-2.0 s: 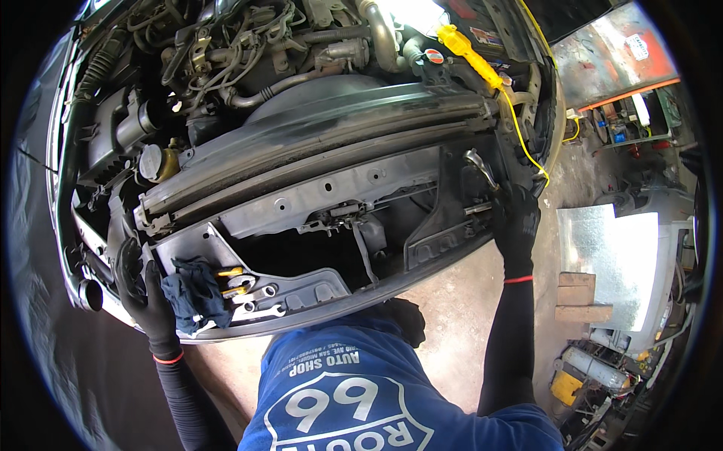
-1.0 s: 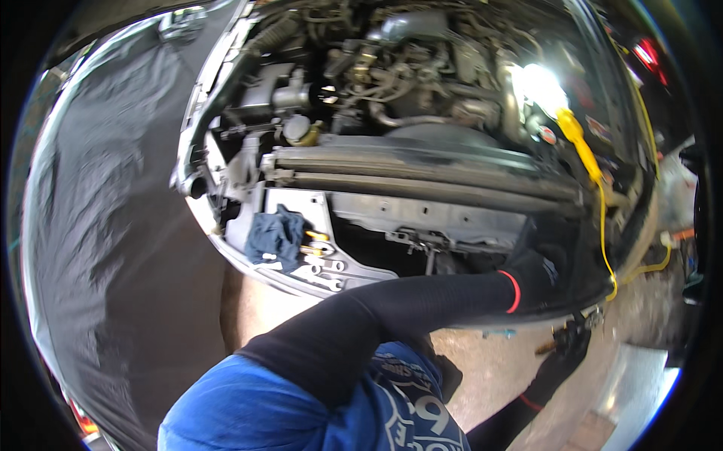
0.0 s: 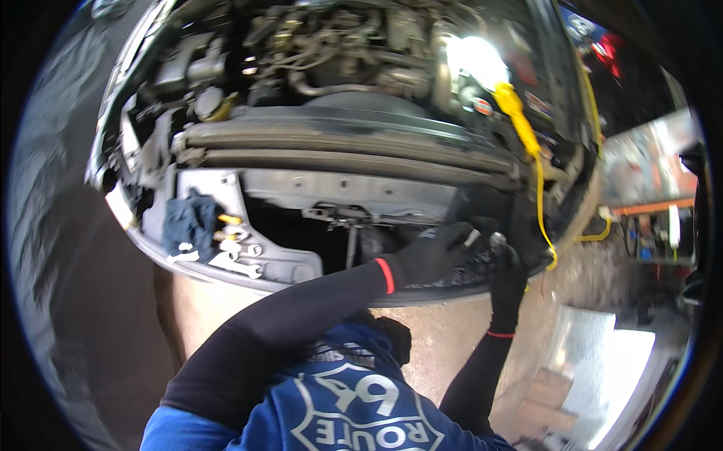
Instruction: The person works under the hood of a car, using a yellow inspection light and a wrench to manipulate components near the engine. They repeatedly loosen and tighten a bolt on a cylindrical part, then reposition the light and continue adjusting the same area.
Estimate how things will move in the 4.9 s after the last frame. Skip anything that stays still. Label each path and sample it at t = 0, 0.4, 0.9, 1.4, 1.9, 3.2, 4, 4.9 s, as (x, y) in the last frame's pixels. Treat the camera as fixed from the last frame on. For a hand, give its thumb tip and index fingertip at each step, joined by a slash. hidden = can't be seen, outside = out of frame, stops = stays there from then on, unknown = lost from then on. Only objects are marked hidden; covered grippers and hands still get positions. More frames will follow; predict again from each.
ratchet wrench with yellow-black handle: (499, 255) (491, 271) (391, 237) (277, 84) (256, 71) (230, 83) (207, 92) (204, 101)
chrome deep socket: (471, 238) (475, 241) (351, 208) (211, 107) hidden hidden hidden hidden
left hand: (466, 251)/(470, 229) (462, 243)/(477, 229) (341, 210)/(345, 187) (195, 111)/(194, 98) (190, 122)/(192, 123) (158, 162)/(159, 147) (184, 119)/(188, 110) (203, 125)/(209, 123)
right hand: (499, 247)/(495, 247) (510, 240)/(486, 241) (381, 194)/(365, 213) (288, 55)/(296, 45) (274, 66)/(272, 48) (244, 66)/(240, 60) (203, 100)/(211, 95) (199, 101)/(205, 95)

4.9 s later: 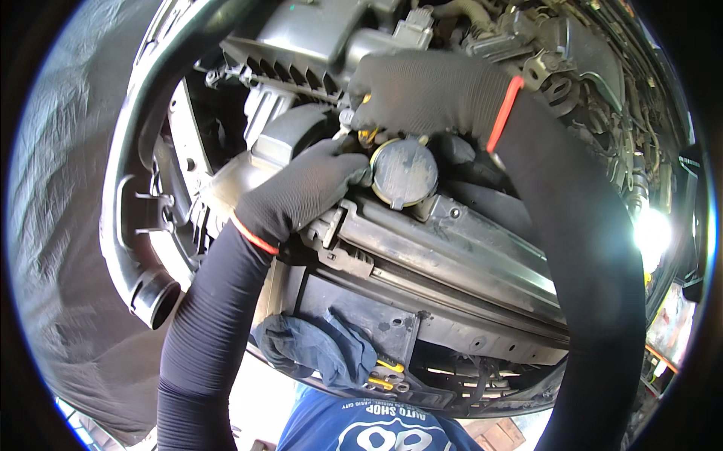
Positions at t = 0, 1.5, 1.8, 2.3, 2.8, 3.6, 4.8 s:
ratchet wrench with yellow-black handle: (366, 126) (552, 297) (526, 384) (580, 345) (559, 406) hidden hidden
chrome deep socket: hidden (472, 246) (507, 354) (579, 322) (565, 382) hidden hidden
cylindrical fluid reservoir with gray cap: (403, 173) (403, 173) (403, 173) (403, 173) (403, 173) (403, 173) (397, 188)
left hand: (355, 176)/(361, 164) (475, 295)/(490, 250) (494, 423)/(526, 407) unknown
right hand: (360, 126)/(364, 107) (577, 352)/(580, 315) (509, 401)/(515, 387) (569, 362)/(574, 354) (580, 384)/(591, 368) (568, 361)/(574, 332) (427, 148)/(405, 155)

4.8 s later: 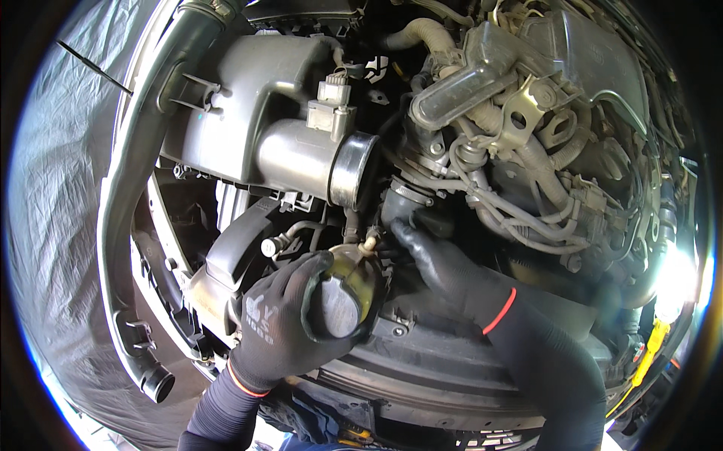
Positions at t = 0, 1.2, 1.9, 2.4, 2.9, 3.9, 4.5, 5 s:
cylindrical fluid reservoir with gray cap: (342, 295) (336, 274) (368, 264) (376, 261) (371, 268) (376, 280) (373, 268) (368, 263)
left hand: (354, 331)/(324, 258) (329, 284)/(333, 244) (350, 260)/(375, 244) (369, 258)/(383, 251) (362, 254)/(383, 245) (366, 248)/(380, 241) (357, 253)/(377, 238) (352, 244)/(368, 220)
right hand: (393, 227)/(376, 230) (384, 268)/(366, 249) (392, 301)/(399, 236) (392, 220)/(383, 209) (373, 267)/(368, 244) (378, 281)/(374, 262) (384, 260)/(379, 235) (367, 262)/(368, 246)

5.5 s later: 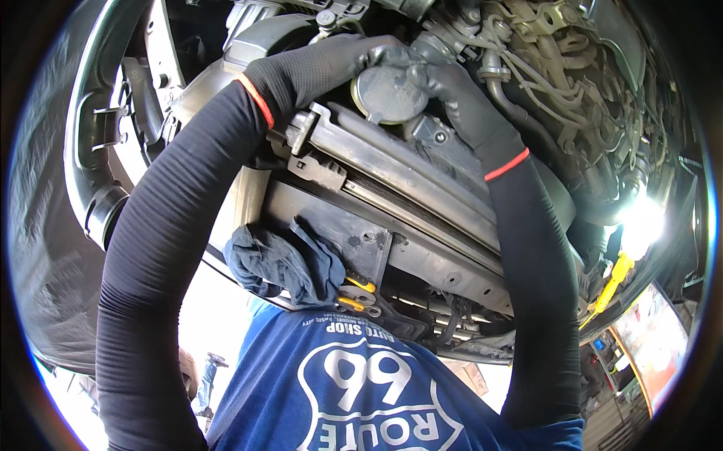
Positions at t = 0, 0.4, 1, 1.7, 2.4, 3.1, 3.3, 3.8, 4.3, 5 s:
cylindrical fluid reservoir with gray cap: (390, 91) (373, 107) (355, 106) (382, 89) (397, 73) (399, 61) stops
left hand: (389, 66)/(410, 63) (366, 87)/(397, 82) (334, 89)/(358, 34) (396, 139)/(370, 44) (387, 90)/(368, 32) (349, 153)/(339, 100) (352, 154)/(341, 100) (353, 158)/(340, 104) (303, 226)/(273, 148) (273, 225)/(252, 166)
right hand: (411, 76)/(391, 68) (406, 91)/(387, 80) (420, 47)/(391, 53) (433, 123)/(422, 98) (447, 127)/(453, 100) (457, 147)/(457, 117) (458, 143)/(458, 115) (466, 115)/(465, 103) (462, 128)/(460, 105) (601, 250)/(609, 223)

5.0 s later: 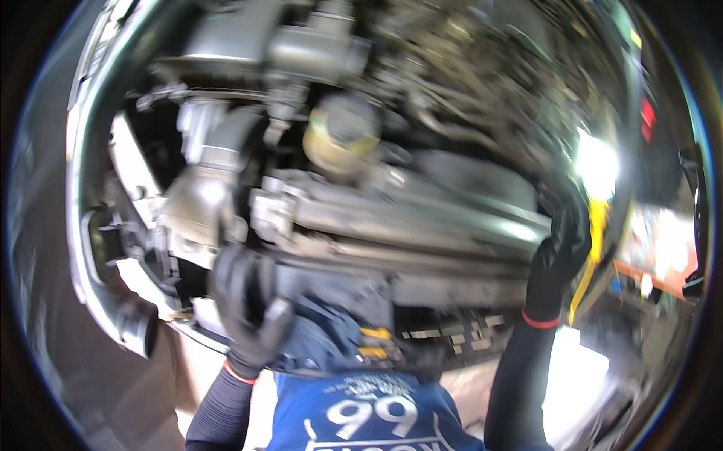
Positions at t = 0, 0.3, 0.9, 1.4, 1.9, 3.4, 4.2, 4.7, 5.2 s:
ratchet wrench with yellow-black handle: hidden (550, 317) (547, 340) (464, 391) hidden (465, 358) (423, 429) (400, 443) (399, 422)
chrome deep socket: hidden (546, 292) (552, 298) (461, 363) hidden (468, 336) (472, 392) (469, 396) (466, 350)
socket extension bar: hidden hidden hidden hidden hidden (467, 352) (460, 428) (438, 433) (443, 404)
left hand: (281, 303)/(245, 257) (262, 294)/(243, 258) (435, 402)/(454, 383) (468, 398)/(468, 394) (384, 364)/(383, 360) (465, 365)/(466, 359) (439, 431)/(454, 426) (421, 443)/(416, 439) (437, 413)/(420, 420)
right hand: (563, 208)/(560, 184) (568, 316)/(571, 307) (531, 345)/(534, 338) (453, 399)/(465, 392) (437, 290)/(438, 289) (480, 342)/(478, 340) (472, 420)/(465, 417) (554, 390)/(524, 421) (541, 330)/(526, 369)

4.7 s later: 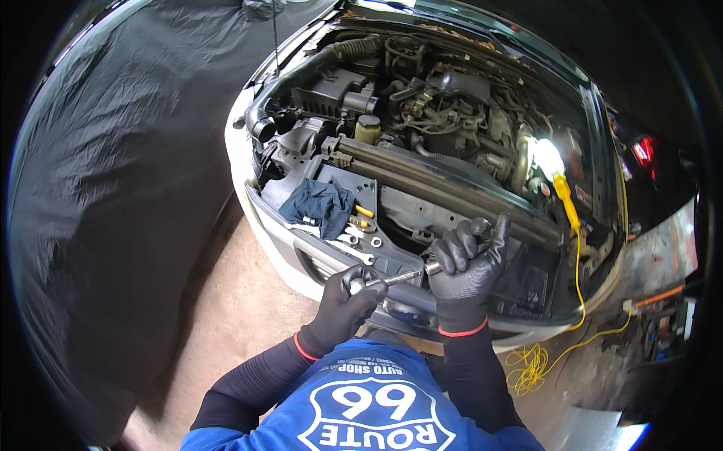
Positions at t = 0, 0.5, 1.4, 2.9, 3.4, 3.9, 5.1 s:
ratchet wrench with yellow-black handle: (357, 288) (361, 240) (367, 101) hidden hidden (352, 130) (350, 120)
chrome deep socket: (436, 267) (428, 226) hidden hidden hidden hidden hidden
socket extension bar: (398, 278) (401, 234) hidden hidden hidden hidden hidden
left hand: (378, 286)/(375, 292) (396, 244)/(379, 240) (316, 136)/(317, 127) (341, 149)/(332, 134) (339, 142)/(332, 131) (353, 146)/(342, 145) (351, 146)/(339, 147)
right hand: (508, 217)/(482, 236) (472, 184)/(460, 193) (382, 100)/(380, 93) (345, 120)/(352, 119) (345, 120)/(350, 120) (360, 126)/(363, 125) (347, 122)/(350, 120)

